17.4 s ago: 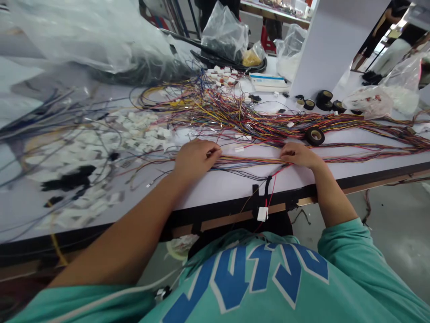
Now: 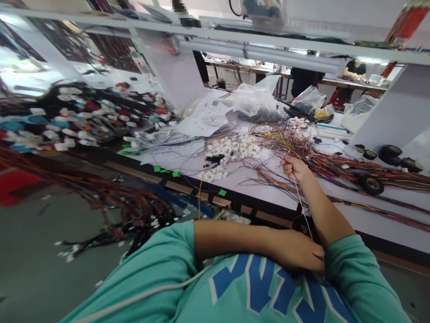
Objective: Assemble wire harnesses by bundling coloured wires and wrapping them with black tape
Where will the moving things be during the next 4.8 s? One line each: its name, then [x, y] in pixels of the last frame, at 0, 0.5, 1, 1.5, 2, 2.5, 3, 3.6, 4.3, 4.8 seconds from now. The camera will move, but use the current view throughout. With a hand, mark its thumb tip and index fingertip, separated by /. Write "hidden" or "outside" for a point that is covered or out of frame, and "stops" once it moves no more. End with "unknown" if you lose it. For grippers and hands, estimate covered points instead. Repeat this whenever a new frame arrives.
multicoloured wire harness: [333, 197] [333, 199] [332, 200] [333, 199] [331, 199] [329, 199] [329, 198] [328, 198] [322, 196] [326, 197]
white wire with connector: [302, 206] [310, 211] [309, 209] [310, 211] [310, 211] [307, 207] [306, 206] hidden hidden hidden
left hand: [312, 273]/[317, 277] [295, 229]/[303, 225] [256, 159]/[257, 152] [276, 165]/[269, 168] [270, 167]/[273, 161] [263, 172]/[269, 165] [263, 170]/[267, 162] [259, 148]/[258, 146] [220, 147]/[224, 147] [228, 152]/[231, 150]
right hand: [281, 157]/[283, 159] [277, 162]/[280, 166] [275, 162]/[279, 166] [273, 163]/[278, 169] [273, 166]/[278, 174] [271, 173]/[273, 180] [270, 170]/[273, 176] [276, 163]/[280, 165] stops

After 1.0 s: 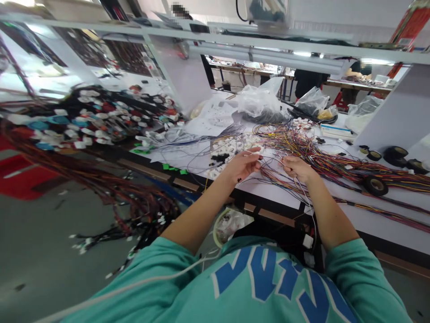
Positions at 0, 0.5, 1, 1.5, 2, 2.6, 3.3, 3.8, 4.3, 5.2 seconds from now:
multicoloured wire harness: [335, 199] [335, 198] [334, 199] [331, 199] [331, 198] [330, 197] [325, 195] [329, 197] [331, 196] [321, 190]
small white connector housing: hidden hidden hidden hidden hidden hidden hidden hidden [247, 144] [276, 160]
left hand: [260, 158]/[261, 151] [279, 164]/[272, 167] [273, 166]/[276, 161] [266, 171]/[272, 164] [266, 170]/[270, 161] [263, 148]/[261, 146] [225, 147]/[228, 147] [232, 152]/[235, 150] [247, 145]/[249, 145] [275, 157]/[278, 158]
right hand: [278, 161]/[281, 166] [276, 162]/[281, 168] [276, 165]/[281, 173] [274, 172]/[276, 179] [273, 169]/[276, 175] [279, 163]/[283, 165] [277, 162]/[282, 165] [277, 163]/[282, 165] [280, 164]/[281, 163] [286, 161]/[288, 165]

